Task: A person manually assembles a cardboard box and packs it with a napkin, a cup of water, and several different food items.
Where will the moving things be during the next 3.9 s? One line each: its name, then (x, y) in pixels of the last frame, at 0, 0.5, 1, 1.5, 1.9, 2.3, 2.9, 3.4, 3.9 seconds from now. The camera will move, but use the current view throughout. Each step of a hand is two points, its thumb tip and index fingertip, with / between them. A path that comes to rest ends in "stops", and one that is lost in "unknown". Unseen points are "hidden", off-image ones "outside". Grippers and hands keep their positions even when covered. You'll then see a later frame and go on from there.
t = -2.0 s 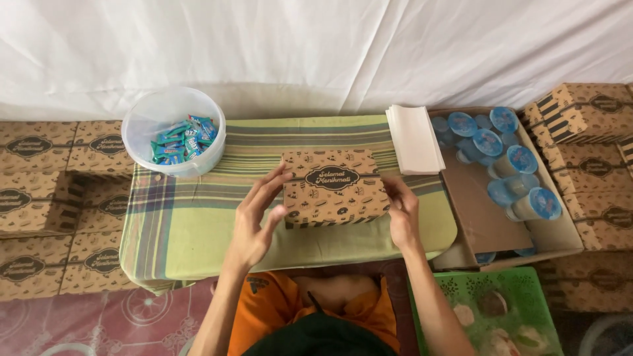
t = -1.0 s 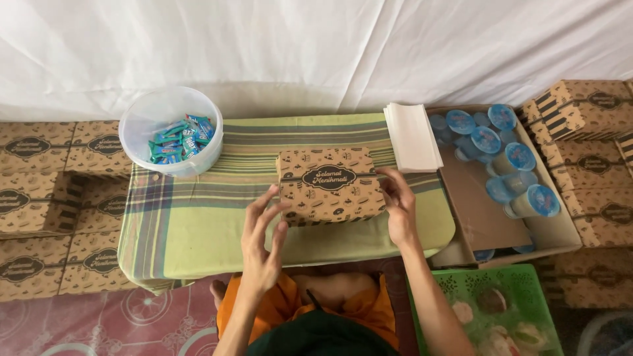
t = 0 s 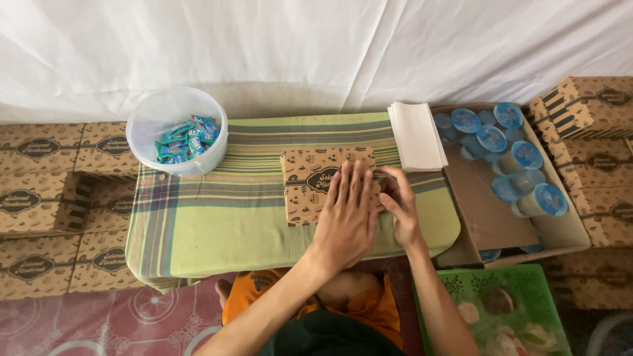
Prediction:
patterned cardboard snack box: (329, 185) (332, 185) (330, 187) (353, 182) (352, 176) (156, 149) (69, 223) (94, 217) (95, 201)
left hand: (377, 210)/(369, 172) (335, 159)/(320, 139) (295, 176)/(280, 178) (338, 208)/(309, 183) (335, 200)/(298, 166) (119, 203)/(72, 196) (21, 258)/(28, 257) (82, 227)/(43, 247) (118, 216)/(78, 222)
right hand: (381, 196)/(377, 169) (378, 198)/(376, 172) (377, 202)/(374, 166) (388, 204)/(391, 173) (410, 195)/(397, 162) (390, 200)/(366, 182) (376, 201)/(363, 186) stops

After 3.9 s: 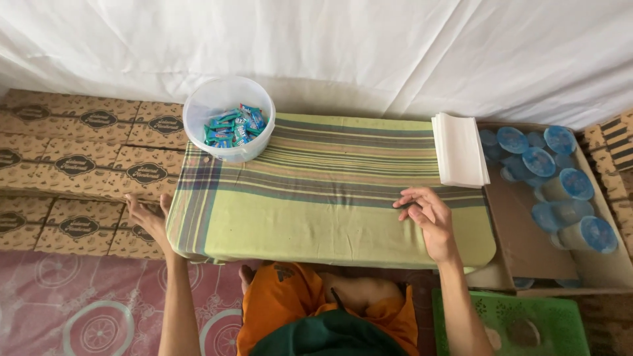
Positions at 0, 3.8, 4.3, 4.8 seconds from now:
patterned cardboard snack box: hidden outside outside (567, 169)
right hand: (411, 210)/(403, 192) outside outside (577, 236)/outside

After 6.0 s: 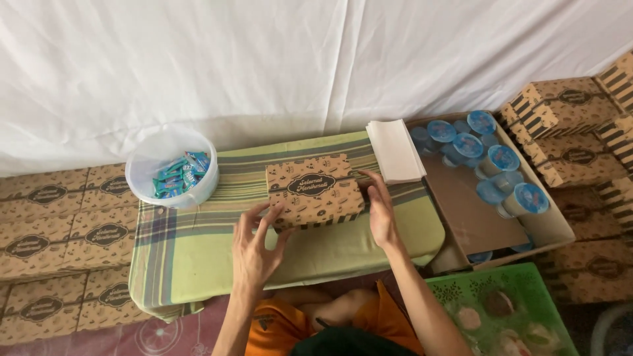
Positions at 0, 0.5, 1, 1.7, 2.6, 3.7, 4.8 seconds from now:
patterned cardboard snack box: (314, 191) (309, 184) (306, 181) (312, 169) (321, 179) (321, 168) (320, 154)
left hand: (295, 227)/(285, 203) (263, 127)/(262, 118) (269, 162)/(242, 130) (274, 187)/(271, 169) (278, 197)/(278, 177) (268, 204)/(273, 198) (262, 198)/(270, 191)
right hand: (368, 187)/(357, 169) (351, 203)/(350, 176) (349, 204)/(348, 179) (363, 200)/(359, 172) (368, 179)/(367, 171) (326, 201)/(328, 172) (340, 176)/(378, 149)

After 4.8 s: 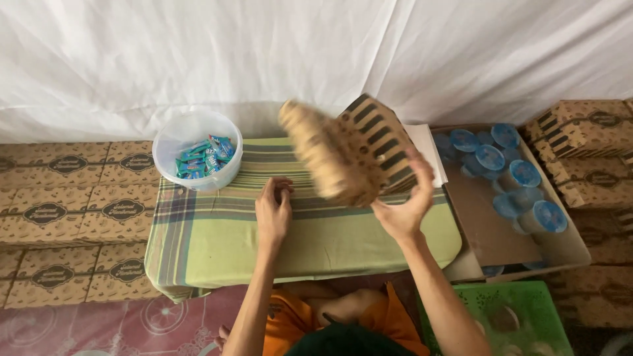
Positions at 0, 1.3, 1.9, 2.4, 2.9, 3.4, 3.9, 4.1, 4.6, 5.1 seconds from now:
patterned cardboard snack box: (351, 153) (349, 170) (382, 149) (337, 186) stops
white paper napkin: (425, 148) (425, 148) (425, 148) (425, 148) (425, 148) (425, 148) (426, 158) (428, 156) (445, 174) (370, 195)
left hand: (284, 192)/(292, 185) (284, 189)/(291, 184) (283, 189)/(292, 183) (280, 181)/(292, 180) (279, 180)/(291, 180) (287, 184)/(294, 182) (287, 184)/(293, 182) (286, 185)/(292, 183) (269, 197)/(269, 189) (356, 222)/(341, 188)
right hand: (369, 178)/(414, 154) (367, 193)/(372, 165) (395, 176)/(434, 155) (363, 178)/(366, 178) (376, 182)/(377, 176) (416, 195)/(420, 173) (418, 188)/(420, 186) (420, 183)/(422, 187) (434, 203)/(441, 210) (376, 241)/(376, 240)

